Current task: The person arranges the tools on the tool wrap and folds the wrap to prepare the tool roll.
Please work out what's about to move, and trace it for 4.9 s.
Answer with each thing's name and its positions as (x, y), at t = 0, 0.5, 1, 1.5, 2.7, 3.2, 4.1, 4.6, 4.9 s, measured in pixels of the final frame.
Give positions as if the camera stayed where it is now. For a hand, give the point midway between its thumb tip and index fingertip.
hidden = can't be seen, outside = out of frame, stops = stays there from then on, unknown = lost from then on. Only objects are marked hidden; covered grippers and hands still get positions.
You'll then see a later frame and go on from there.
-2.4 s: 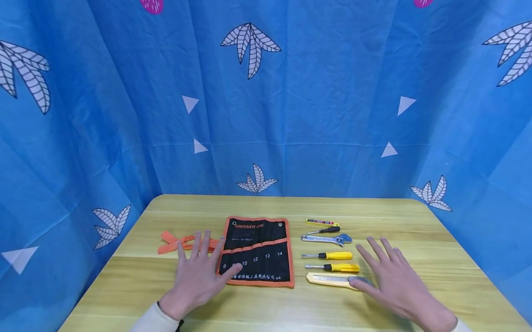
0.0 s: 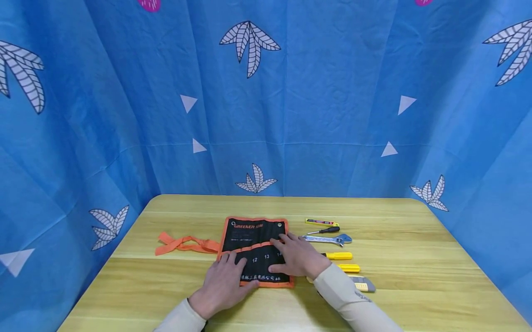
right hand: (271, 253) (270, 256) (268, 260) (268, 264) (260, 251) (259, 253) (259, 261) stops

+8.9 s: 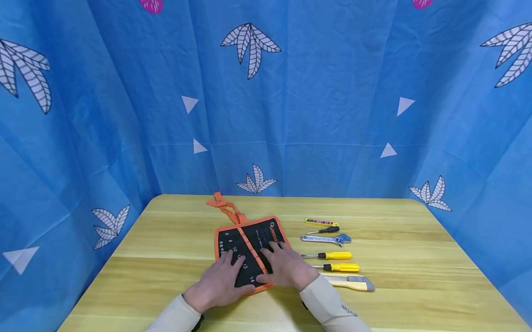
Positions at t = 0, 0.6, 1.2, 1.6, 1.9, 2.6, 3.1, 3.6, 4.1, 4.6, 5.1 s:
right hand: (261, 262) (262, 264) (264, 265) (265, 266) (267, 264) (292, 264) (317, 266) (334, 271) (345, 278) (349, 284) (350, 284)

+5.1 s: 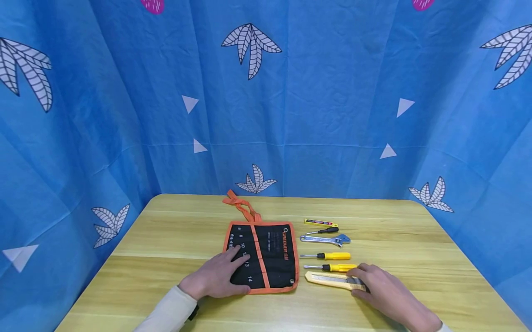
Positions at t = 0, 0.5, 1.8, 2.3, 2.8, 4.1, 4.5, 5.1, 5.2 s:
yellow utility knife: (339, 280) (340, 281) (324, 274) (314, 275) (309, 275) (297, 279) stops
right hand: (349, 284) (349, 284) (335, 275) (327, 276) (322, 276) (312, 278) (309, 278) stops

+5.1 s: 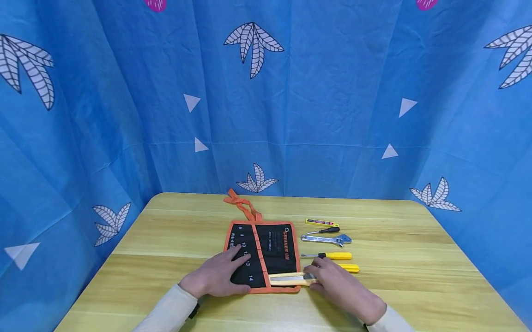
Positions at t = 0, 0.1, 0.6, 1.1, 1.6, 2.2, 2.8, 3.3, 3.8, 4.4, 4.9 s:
yellow utility knife: (298, 279) (298, 279) (296, 279) (294, 279) (293, 279) (290, 279) (286, 279) (283, 279) (279, 279) stops
right hand: (308, 279) (307, 279) (304, 279) (302, 279) (301, 278) (298, 279) (294, 280) (290, 280) (287, 280) (287, 282) (297, 280)

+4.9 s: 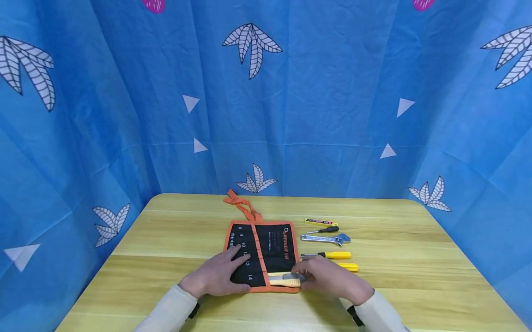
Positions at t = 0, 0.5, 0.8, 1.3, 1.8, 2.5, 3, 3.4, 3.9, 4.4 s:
right hand: (297, 279) (298, 277) (298, 277) (296, 278) (292, 277) (288, 278) (285, 279) stops

